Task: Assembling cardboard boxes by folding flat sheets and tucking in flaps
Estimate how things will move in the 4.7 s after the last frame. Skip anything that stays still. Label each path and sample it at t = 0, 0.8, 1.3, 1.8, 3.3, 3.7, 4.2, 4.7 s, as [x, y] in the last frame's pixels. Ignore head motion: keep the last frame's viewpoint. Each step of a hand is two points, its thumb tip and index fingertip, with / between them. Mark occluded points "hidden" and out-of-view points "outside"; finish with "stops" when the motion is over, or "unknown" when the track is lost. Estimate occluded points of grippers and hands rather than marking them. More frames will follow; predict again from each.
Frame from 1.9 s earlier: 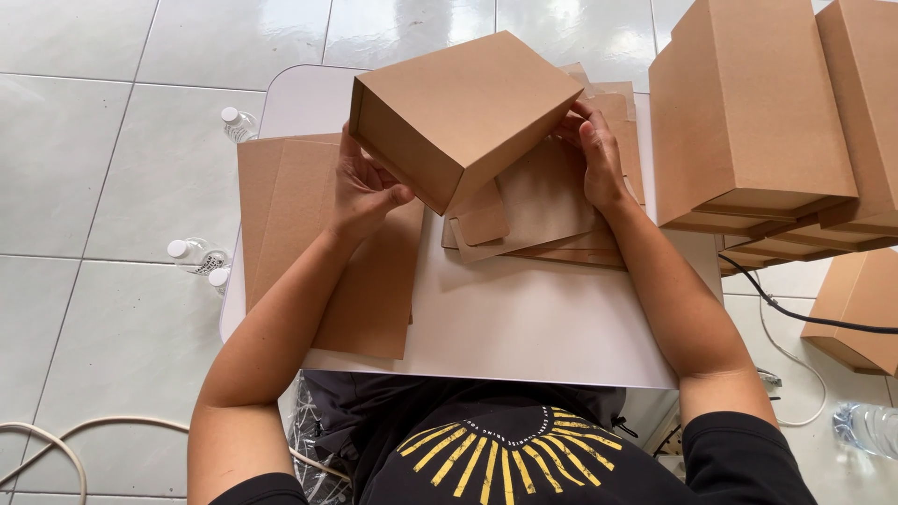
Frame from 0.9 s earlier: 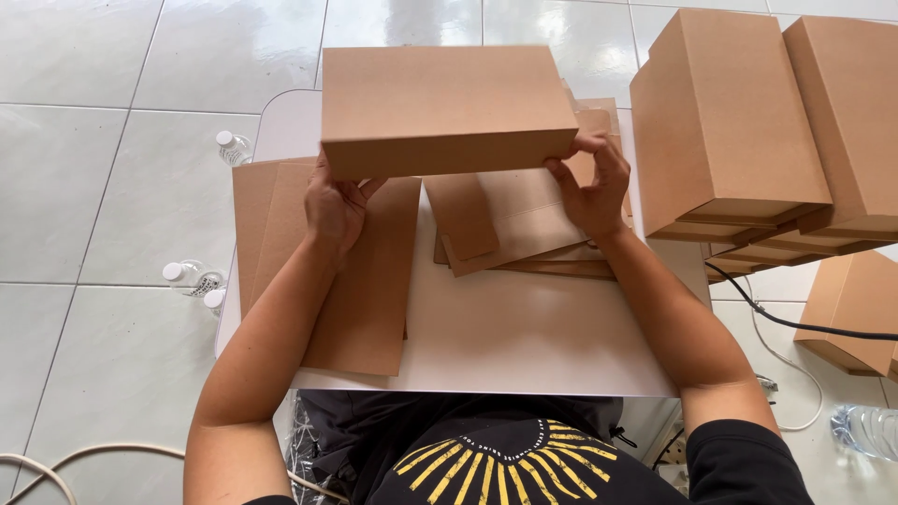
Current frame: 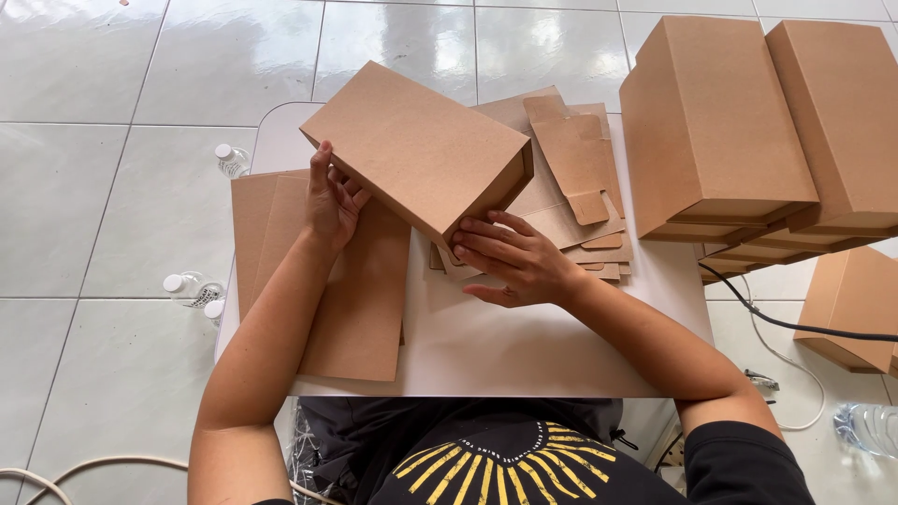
assembled brown cardboard box: [418, 149] [421, 153] [432, 148] [507, 139] [818, 80] [810, 78] [799, 91] [799, 91]
left hand: [317, 141]/[352, 147] [326, 148]/[322, 151] [342, 141]/[332, 138] [434, 145]/[374, 121] [708, 176]/[704, 112] [719, 155]/[713, 99] [672, 171]/[667, 115] [471, 145]/[459, 116]
right hand: [462, 292]/[452, 255] [471, 254]/[553, 156] [467, 258]/[565, 149] [524, 268]/[602, 174] [706, 192]/[871, 172] [703, 175]/[864, 154] [687, 201]/[787, 172] [511, 219]/[537, 177]

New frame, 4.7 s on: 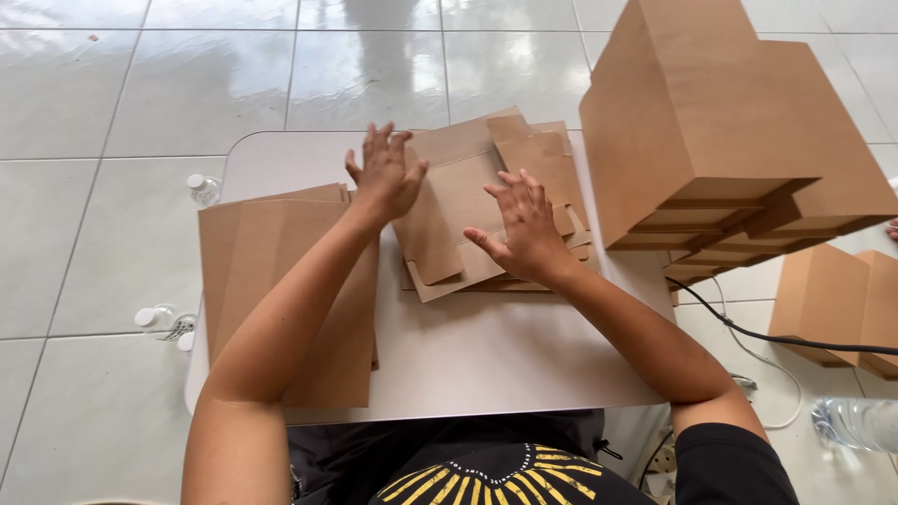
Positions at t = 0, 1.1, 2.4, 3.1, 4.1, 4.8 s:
die-cut cardboard box blank with flaps: [470, 201] [458, 195] [456, 178] [463, 188] stops
left hand: [425, 165]/[412, 137] [415, 150]/[394, 135] [399, 236]/[413, 236] [404, 229]/[410, 211] [425, 242]/[452, 225] [428, 233]/[420, 213]
right hand: [465, 234]/[488, 192] [479, 258]/[476, 241] [541, 225]/[534, 196] [531, 220]/[530, 215] [482, 251]/[458, 229] [462, 278]/[522, 220]

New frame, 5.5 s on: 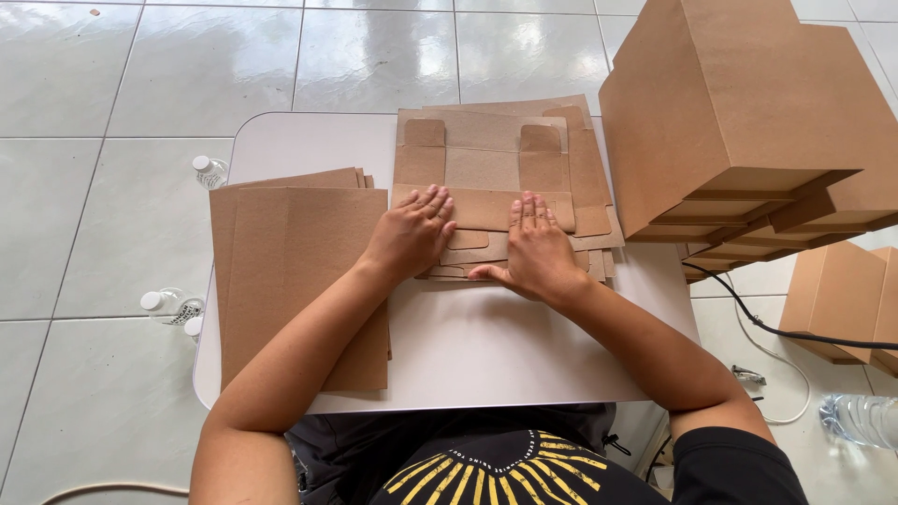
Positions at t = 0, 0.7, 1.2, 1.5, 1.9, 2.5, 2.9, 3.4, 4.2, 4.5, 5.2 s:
die-cut cardboard box blank with flaps: [483, 170] [480, 168] [478, 170] [501, 182] [479, 210] [444, 167] [412, 135] [449, 177] [461, 156] stops
left hand: [458, 223]/[456, 201] [438, 210]/[441, 193] [364, 191]/[357, 134] [306, 172]/[318, 133] [303, 158]/[355, 128] [361, 187]/[327, 130] [367, 192]/[292, 137] [381, 192]/[353, 141] [400, 178]/[365, 177] [462, 238]/[474, 195] [463, 238]/[468, 198]
right hand: [468, 275]/[517, 206] [512, 227]/[537, 185] [532, 209]/[524, 213] [553, 202]/[552, 210] [572, 196]/[586, 206] [578, 171]/[567, 157] [475, 256]/[485, 218] [524, 222]/[518, 204] [524, 190]/[552, 164] [519, 192]/[542, 173] [473, 256]/[482, 192]

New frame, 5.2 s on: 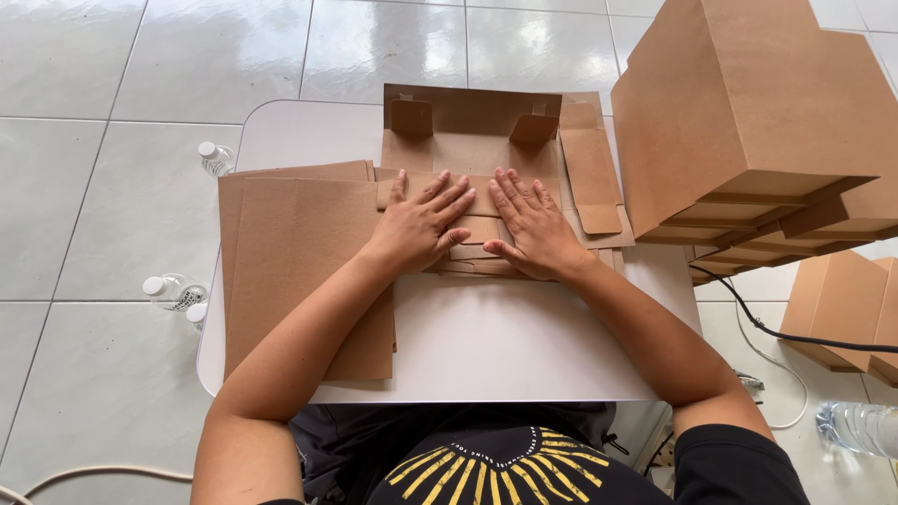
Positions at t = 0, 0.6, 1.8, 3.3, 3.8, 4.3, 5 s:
die-cut cardboard box blank with flaps: [470, 151] [472, 152] [483, 159] [495, 158] [498, 181] [499, 211] [499, 211]
left hand: [471, 234]/[477, 194] [455, 207]/[412, 144] [466, 227]/[458, 198] [417, 180]/[410, 152] [427, 198]/[425, 198] [438, 202]/[445, 148] [443, 175]/[426, 86]
right hand: [480, 252]/[491, 188] [511, 226]/[523, 170] [535, 192]/[547, 168] [516, 221]/[507, 198] [535, 201]/[527, 188] [551, 179]/[544, 136] [549, 178]/[530, 139]

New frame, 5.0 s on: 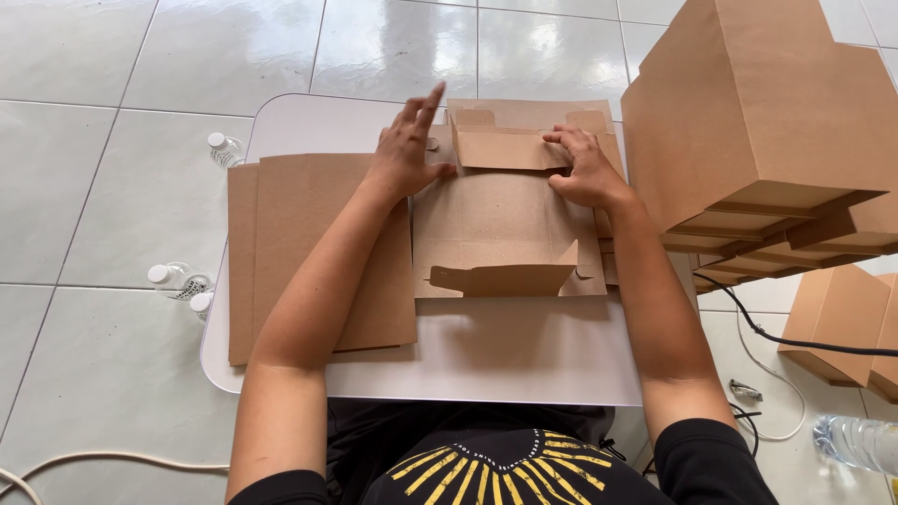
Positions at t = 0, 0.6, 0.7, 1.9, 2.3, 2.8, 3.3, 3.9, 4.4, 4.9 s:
die-cut cardboard box blank with flaps: [508, 210] [510, 225] [509, 228] [509, 234] [507, 236] [502, 229] [456, 134] [446, 144] [446, 143] [460, 145]
left hand: [454, 172]/[441, 82] [456, 145]/[437, 151] [456, 144]/[433, 157] [443, 145]/[440, 147] [442, 161]/[442, 149] [434, 143]/[443, 138] [349, 119]/[333, 95] [444, 235]/[434, 160] [447, 197]/[428, 207] [447, 197]/[439, 203]
right hand: [559, 179]/[542, 140] [549, 139]/[552, 146] [544, 147]/[547, 155] [560, 159]/[551, 136] [538, 168]/[540, 148] [593, 131]/[570, 103] [539, 204]/[538, 118] [535, 215]/[535, 156] [545, 123]/[543, 129] [493, 255]/[494, 207]

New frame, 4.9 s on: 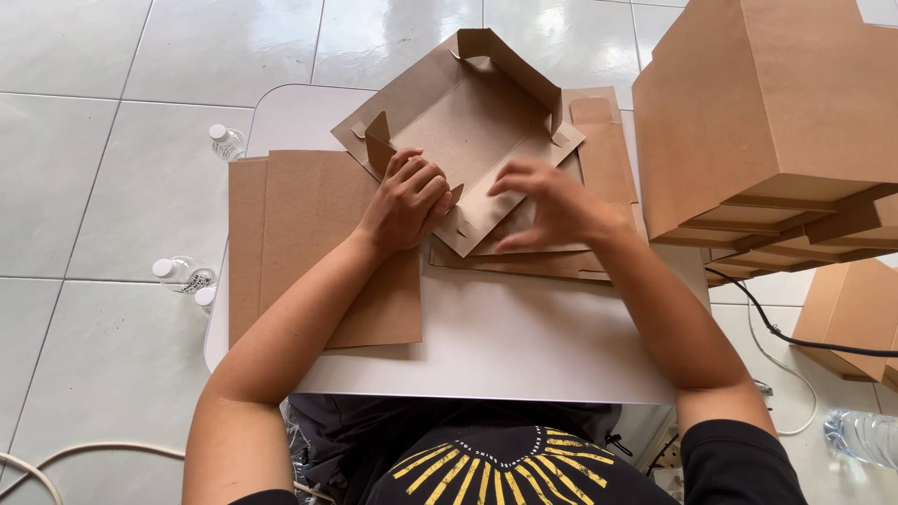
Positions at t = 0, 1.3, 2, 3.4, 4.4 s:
die-cut cardboard box blank with flaps: [460, 137] [458, 130] [457, 131] [456, 129] [445, 123]
right hand: [495, 251]/[496, 201] [459, 225]/[458, 215] [454, 225]/[455, 216] [455, 229]/[463, 230] [459, 221]/[451, 211]

